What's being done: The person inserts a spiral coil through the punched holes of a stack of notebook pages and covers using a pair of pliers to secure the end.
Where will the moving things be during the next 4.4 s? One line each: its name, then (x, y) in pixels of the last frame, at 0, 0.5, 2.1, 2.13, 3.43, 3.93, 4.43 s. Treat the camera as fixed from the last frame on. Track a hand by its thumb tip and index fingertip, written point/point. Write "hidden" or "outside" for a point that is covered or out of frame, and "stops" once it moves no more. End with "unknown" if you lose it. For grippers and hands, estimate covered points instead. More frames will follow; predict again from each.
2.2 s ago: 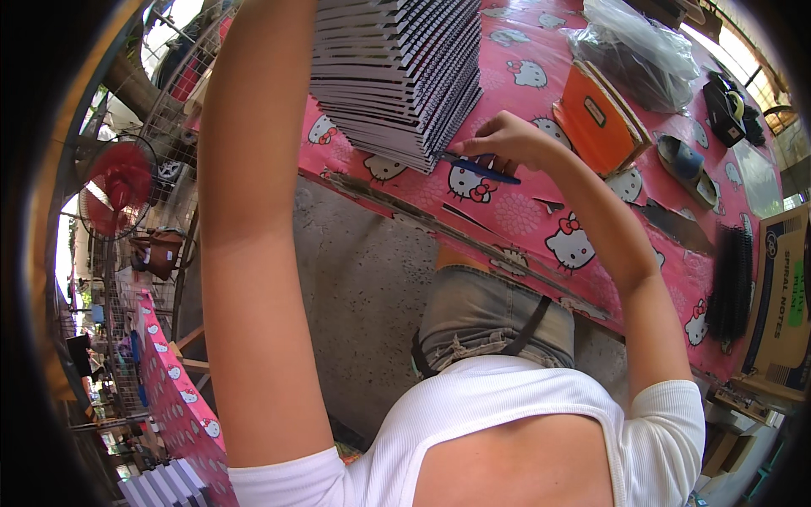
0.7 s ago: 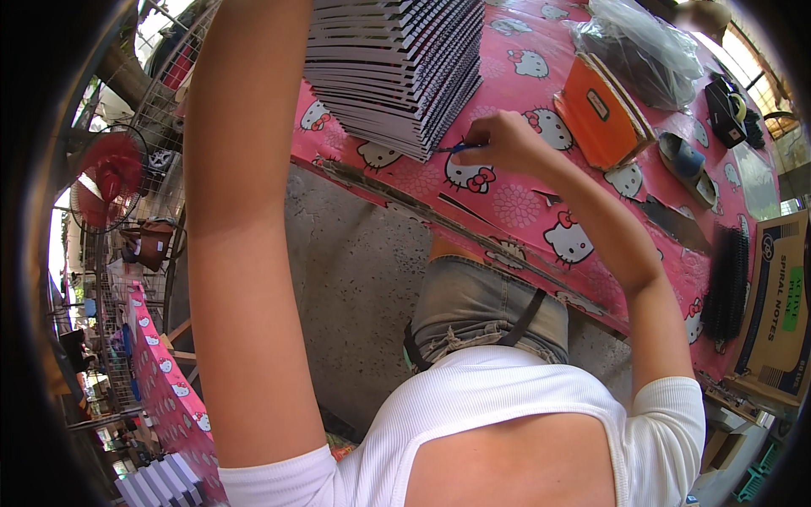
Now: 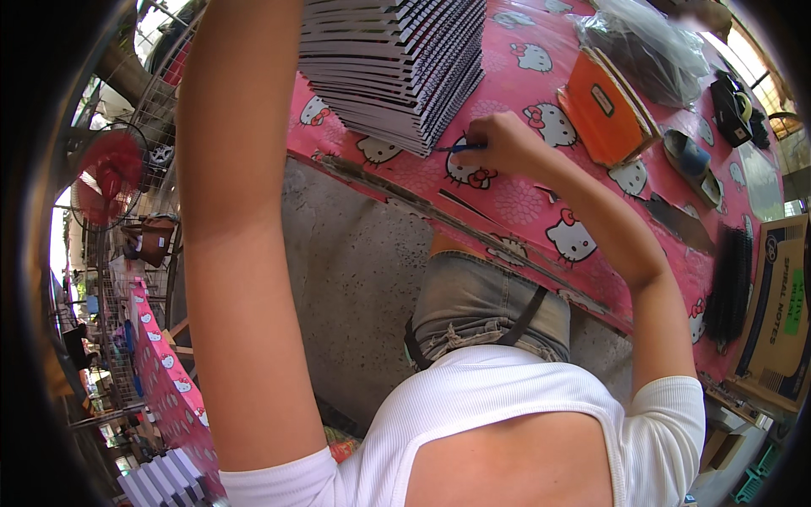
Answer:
blue-handled pliers: (465, 147) (460, 149) (661, 260) (670, 270) (677, 276) (673, 286) (673, 286)
right hand: (458, 160)/(473, 144) (460, 163)/(472, 131) (649, 256)/(669, 244) (660, 265)/(680, 254) (633, 298)/(661, 261) (633, 294)/(658, 258) (635, 291)/(659, 255)

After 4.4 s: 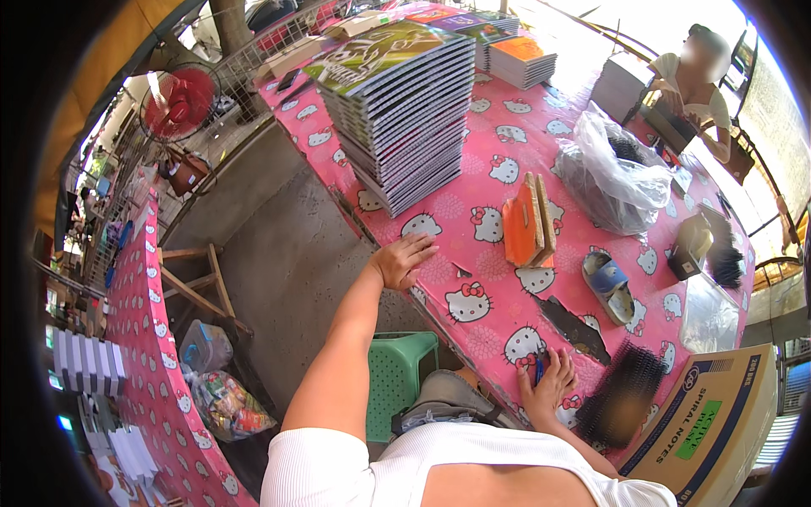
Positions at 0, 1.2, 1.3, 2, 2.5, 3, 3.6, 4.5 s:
stack of green soccer notebooks: (393, 74) (393, 74) (393, 74) (393, 74) (393, 67) (374, 70) (390, 82) (333, 85)
left hand: (412, 268)/(435, 245) (415, 268)/(438, 244) (415, 267)/(437, 243) (343, 178)/(338, 177) (341, 41)/(370, 58) (335, 31)/(367, 53) (394, 22)/(417, 47) (306, 64)/(347, 58)
right hand: (519, 370)/(553, 350) (526, 369)/(557, 347) (526, 368)/(555, 347) (441, 127)/(423, 143) (449, 101)/(423, 141) (368, 96)/(353, 122) (359, 146)/(384, 150) (299, 88)/(333, 100)

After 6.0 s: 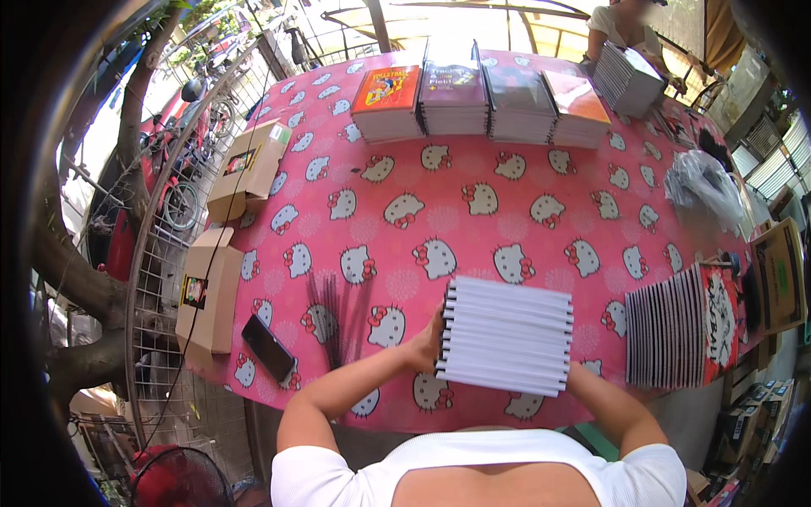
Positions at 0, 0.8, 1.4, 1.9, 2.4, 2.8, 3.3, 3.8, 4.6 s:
stack of green soccer notebooks: (504, 336) (428, 61) (425, 72) stops
stack of red baseball notebooks: (703, 323) (703, 323) (703, 323) (703, 323) (702, 320) (700, 314) (700, 320) (594, 88) (573, 83)
left hand: (452, 374)/(440, 301) (408, 54)/(414, 65) (388, 38)/(377, 65) (657, 286)/(611, 282) (713, 325)/(698, 328) (696, 305)/(689, 318) (678, 321)/(671, 320) (584, 85)/(580, 88) (559, 126)/(524, 132)
right hand: (508, 380)/(507, 332) (452, 55)/(443, 58) (513, 56)/(530, 48) (757, 302)/(733, 321) (734, 310)/(704, 319) (734, 304)/(694, 324) (725, 345)/(699, 338) (626, 106)/(609, 106) (684, 205)/(674, 192)

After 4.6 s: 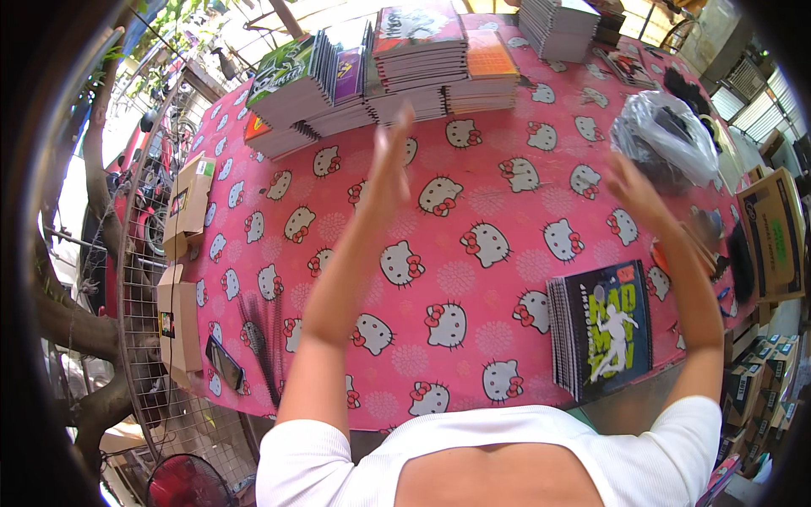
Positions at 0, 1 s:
left hand: (408, 106)/(396, 115) (578, 331)/(587, 327)
right hand: (614, 165)/(609, 146) (660, 303)/(605, 305)

